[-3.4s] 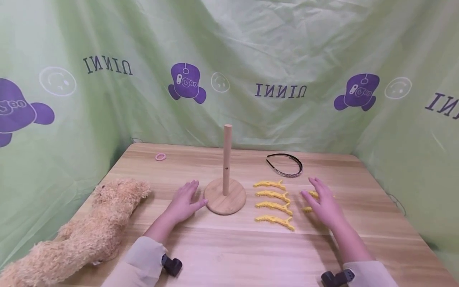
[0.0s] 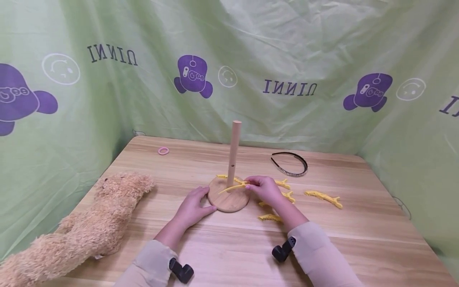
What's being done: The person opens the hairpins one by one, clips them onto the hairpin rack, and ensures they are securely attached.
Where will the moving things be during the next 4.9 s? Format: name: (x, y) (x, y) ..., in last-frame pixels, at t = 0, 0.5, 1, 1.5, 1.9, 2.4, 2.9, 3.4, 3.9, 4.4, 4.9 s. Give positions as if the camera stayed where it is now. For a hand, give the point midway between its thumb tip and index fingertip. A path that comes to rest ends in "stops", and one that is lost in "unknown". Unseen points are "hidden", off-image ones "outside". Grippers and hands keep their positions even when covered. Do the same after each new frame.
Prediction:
yellow hair clip: (324, 197) (324, 197) (324, 197) (324, 197) (324, 197) (324, 197) (324, 197) (326, 197) (319, 190) (293, 180) (256, 175)
right hand: (245, 185) (243, 187) (244, 186) (260, 182) (297, 184) (330, 191) (336, 199) (337, 202) (329, 196) (304, 184) (267, 179)

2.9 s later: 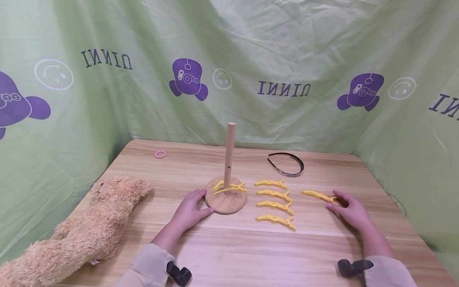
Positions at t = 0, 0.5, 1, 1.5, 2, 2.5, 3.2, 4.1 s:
yellow hair clip: (319, 195) (320, 195) (313, 189) (288, 180) (251, 176) (232, 175) (227, 178) (230, 182)
right hand: (332, 198) (333, 200) (325, 195) (300, 183) (263, 180) (242, 178) stops

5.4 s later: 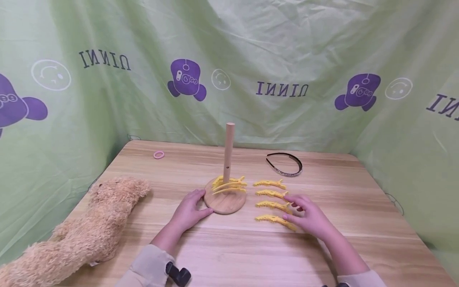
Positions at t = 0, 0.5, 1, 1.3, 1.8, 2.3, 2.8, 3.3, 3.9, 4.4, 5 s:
yellow hair clip: (275, 219) (275, 219) (274, 220) (274, 220) (272, 207) (255, 182) (240, 176) (231, 175) (229, 177) stops
right hand: (284, 208) (287, 219) (286, 225) (286, 226) (284, 214) (269, 190) (251, 179) (242, 178) (240, 179) (243, 176) (266, 186)

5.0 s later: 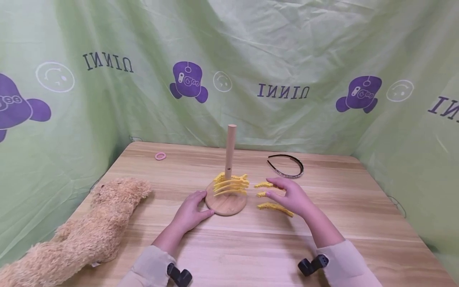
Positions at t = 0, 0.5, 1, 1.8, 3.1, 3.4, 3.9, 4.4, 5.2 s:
yellow hair clip: (275, 207) (275, 207) (275, 207) (276, 207) (248, 169) (236, 170) (232, 171) stops
right hand: (267, 187) (285, 203) (288, 211) (288, 213) (262, 173) (250, 172) stops

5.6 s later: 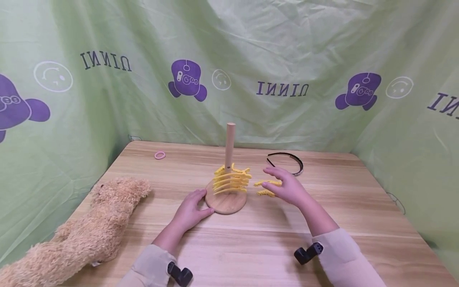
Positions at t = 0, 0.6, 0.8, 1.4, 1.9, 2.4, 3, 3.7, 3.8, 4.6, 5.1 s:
yellow hair clip: (268, 193) (268, 193) (268, 193) (274, 193) (274, 192) (274, 177) (260, 166) (238, 165) (235, 165) (231, 167) (232, 167)
right hand: (264, 178) (283, 192) (284, 194) (286, 196) (288, 194) (288, 181) (276, 170) (253, 167) (250, 167) (246, 167) (246, 168)

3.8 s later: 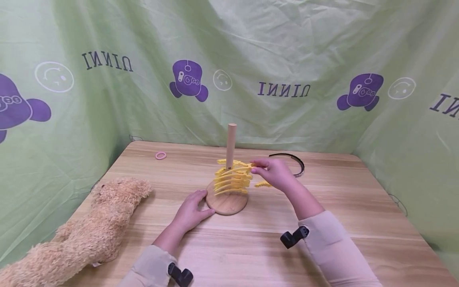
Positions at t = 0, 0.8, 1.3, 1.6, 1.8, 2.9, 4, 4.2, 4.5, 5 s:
yellow hair clip: (263, 184) (263, 184) (263, 184) (263, 184) (263, 184) (263, 184) (274, 184) (274, 185) (277, 179) (278, 164)
right hand: (252, 167) (247, 168) (247, 168) (247, 168) (247, 168) (280, 180) (283, 184) (284, 184) (286, 182) (290, 167)

